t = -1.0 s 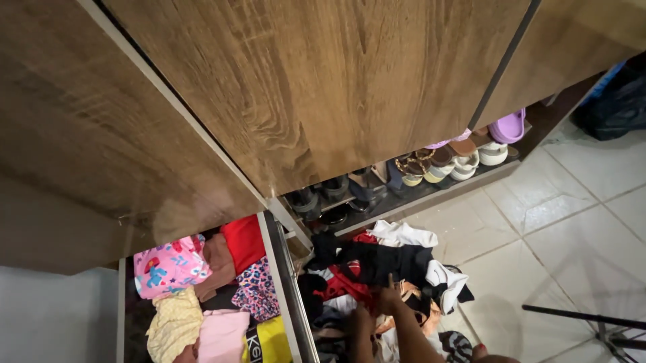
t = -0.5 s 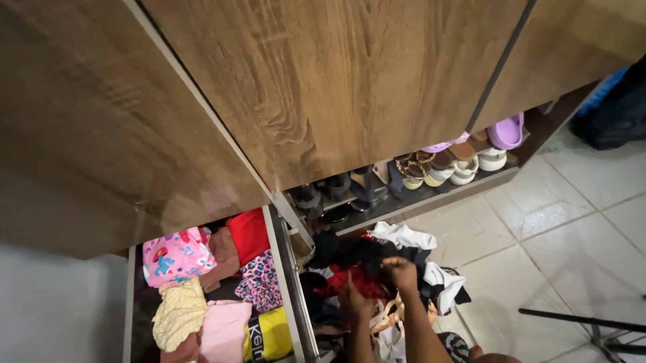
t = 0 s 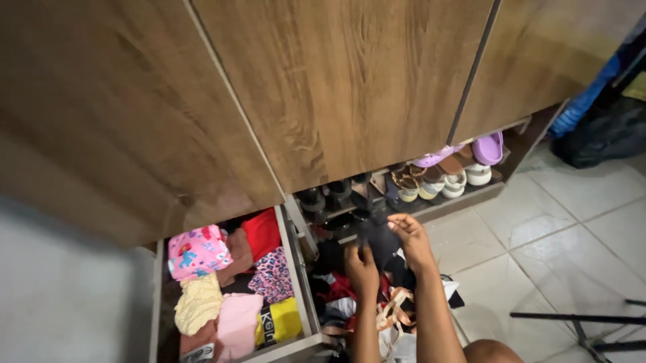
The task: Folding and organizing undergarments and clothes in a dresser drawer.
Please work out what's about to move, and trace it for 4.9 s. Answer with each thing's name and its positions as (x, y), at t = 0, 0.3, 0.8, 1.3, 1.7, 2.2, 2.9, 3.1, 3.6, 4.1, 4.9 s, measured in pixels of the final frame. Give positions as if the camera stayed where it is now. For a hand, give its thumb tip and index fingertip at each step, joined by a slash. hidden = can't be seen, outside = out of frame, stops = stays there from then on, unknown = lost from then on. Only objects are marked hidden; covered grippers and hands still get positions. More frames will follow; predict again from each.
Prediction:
black undergarment: (380, 242) (366, 229) (343, 247) (347, 258) (346, 261) (346, 264) (347, 265) (355, 266) (372, 240) (361, 262) (357, 256)
left hand: (367, 245)/(362, 244) (345, 226)/(341, 221) (331, 220)/(330, 221) (345, 238)/(338, 226) (339, 234)/(333, 224) (337, 231)/(337, 223) (342, 230)/(343, 223) (351, 242)/(351, 230) (351, 263)/(344, 243) (343, 237)/(343, 222) (341, 239)/(342, 232)
right hand: (389, 226)/(387, 220) (383, 218)/(383, 209) (353, 234)/(355, 222) (348, 240)/(352, 227) (356, 241)/(353, 224) (355, 240)/(356, 230) (357, 241)/(357, 238) (358, 235)/(353, 233) (400, 217)/(391, 208) (371, 237)/(376, 207) (381, 238)/(385, 225)

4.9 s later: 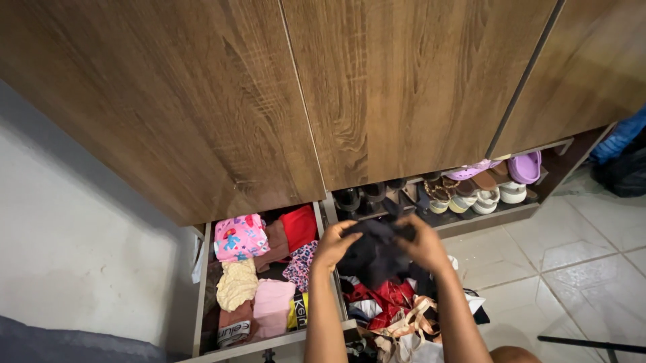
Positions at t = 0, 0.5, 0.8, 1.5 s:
black undergarment: (376, 251) (378, 256) (378, 247) (360, 245)
left hand: (362, 234)/(363, 228) (362, 244)/(366, 234) (351, 230)/(355, 231) (338, 214)/(346, 222)
right hand: (400, 236)/(405, 224) (397, 214)/(395, 216) (410, 213)/(399, 214) (379, 238)/(385, 236)

